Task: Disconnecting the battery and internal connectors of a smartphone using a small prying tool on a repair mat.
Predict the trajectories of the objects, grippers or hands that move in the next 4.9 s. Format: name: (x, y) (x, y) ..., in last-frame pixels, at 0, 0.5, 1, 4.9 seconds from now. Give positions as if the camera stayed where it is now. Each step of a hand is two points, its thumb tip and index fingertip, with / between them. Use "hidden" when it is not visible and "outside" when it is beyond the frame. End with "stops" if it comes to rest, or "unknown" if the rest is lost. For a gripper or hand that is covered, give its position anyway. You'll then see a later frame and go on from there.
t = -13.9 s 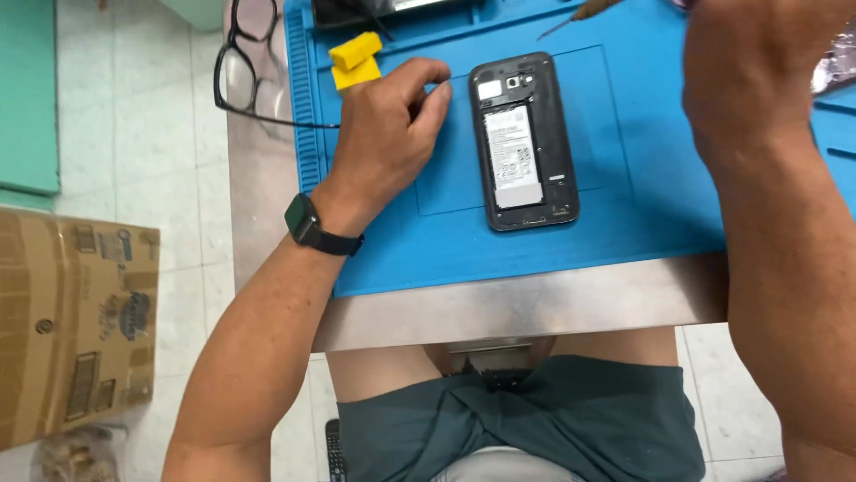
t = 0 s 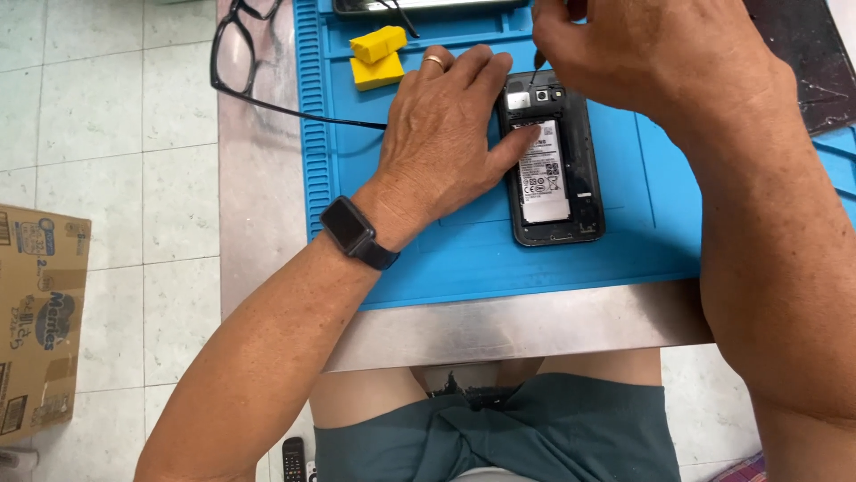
left hand: (534, 128)/(507, 62) (535, 131)/(510, 64) (531, 140)/(521, 71) (490, 113)/(512, 58)

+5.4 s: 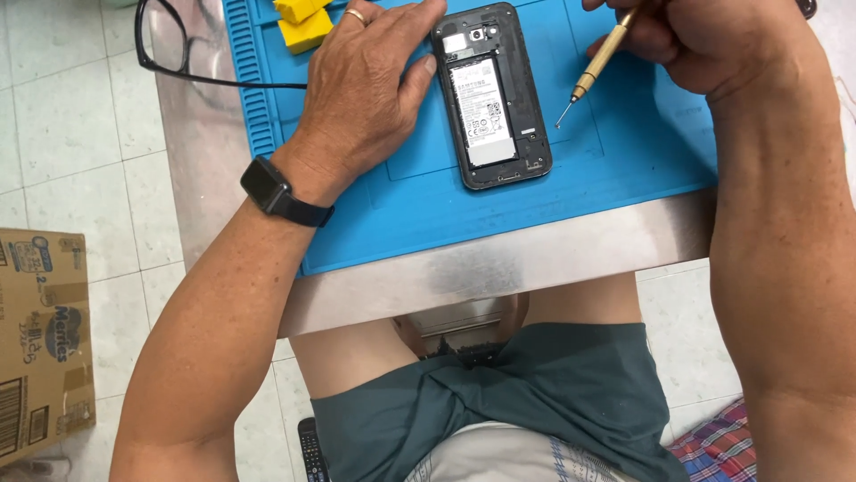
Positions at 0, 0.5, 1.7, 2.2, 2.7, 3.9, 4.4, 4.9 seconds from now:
gold precision screwdriver: (602, 56) (604, 62) (587, 62) stops
left hand: (429, 63)/outside (429, 66)/(443, 4) (435, 74)/(442, 5) (436, 76)/(443, 6) (444, 79)/(441, 3) (455, 82)/(451, 7) (472, 94)/(467, 19) (521, 170)/(537, 122)
right hand: outside/(635, 1) outside/(632, 8) (607, 13)/(583, 19) (607, 17)/(583, 21) stops

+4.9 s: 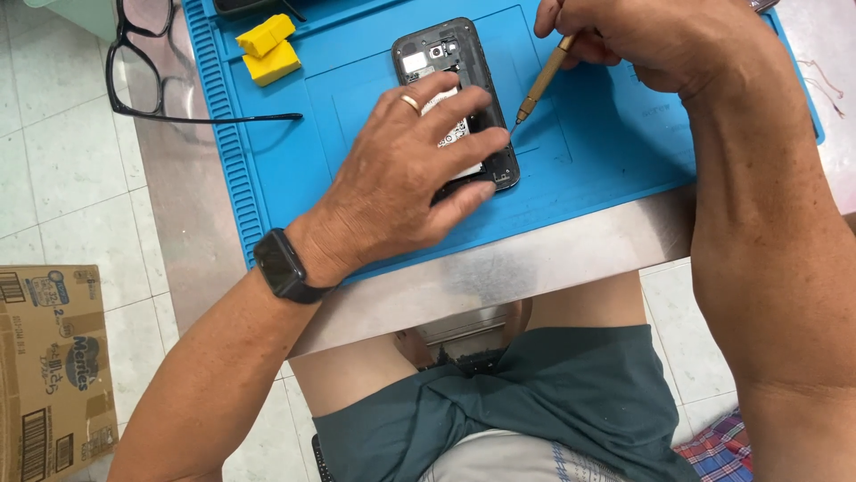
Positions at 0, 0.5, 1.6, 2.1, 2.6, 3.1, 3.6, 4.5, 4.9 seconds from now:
gold precision screwdriver: (548, 72) (549, 74) (559, 82) (559, 82) (560, 82) (557, 87) (556, 87) (563, 69) hidden
left hand: (488, 183)/(498, 135) (487, 184)/(487, 130) (487, 190)/(495, 134) (487, 190)/(494, 128) (491, 200)/(502, 139) (496, 202)/(505, 145) (497, 200)/(499, 144) (504, 197)/(501, 141) (508, 196)/(493, 143)
right hand: (568, 24)/(545, 31) (564, 26)/(545, 36) (590, 40)/(579, 48) (589, 42)/(580, 49) (591, 39)/(587, 48) (589, 43)/(580, 52) (595, 43)/(564, 36) (598, 17)/(604, 55) unknown

